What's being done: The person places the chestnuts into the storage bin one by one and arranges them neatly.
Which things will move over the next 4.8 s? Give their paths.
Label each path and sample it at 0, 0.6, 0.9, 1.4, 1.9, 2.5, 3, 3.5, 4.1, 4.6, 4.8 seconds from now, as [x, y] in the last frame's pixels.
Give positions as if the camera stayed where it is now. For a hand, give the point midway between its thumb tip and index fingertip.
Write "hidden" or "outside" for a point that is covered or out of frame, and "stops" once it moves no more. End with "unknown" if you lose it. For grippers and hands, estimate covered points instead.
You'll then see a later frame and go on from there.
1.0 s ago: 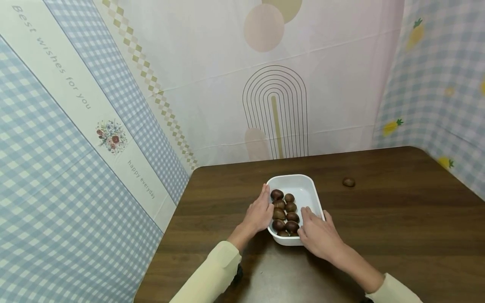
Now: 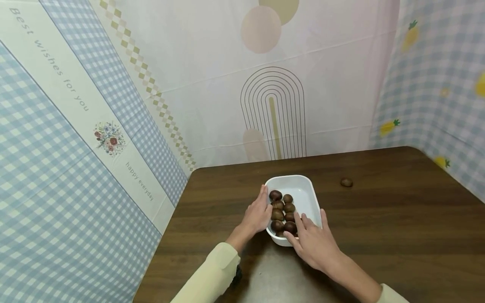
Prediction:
right hand: [292, 224] [289, 229] [289, 231] [288, 223] [311, 191] [336, 173] [344, 180] stops

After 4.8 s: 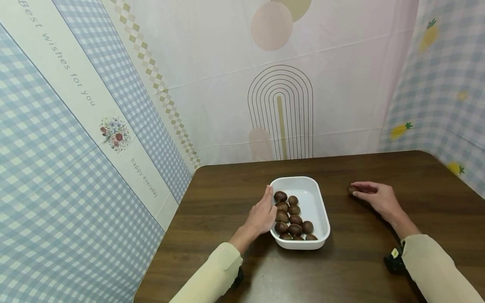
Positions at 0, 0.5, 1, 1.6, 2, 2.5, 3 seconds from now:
brown chestnut: [353, 189] [331, 180] [309, 193] [307, 205] [307, 208] [305, 214] [306, 215]
right hand: [353, 188] [331, 180] [311, 192] [308, 204] [307, 207] [306, 213] [307, 214]

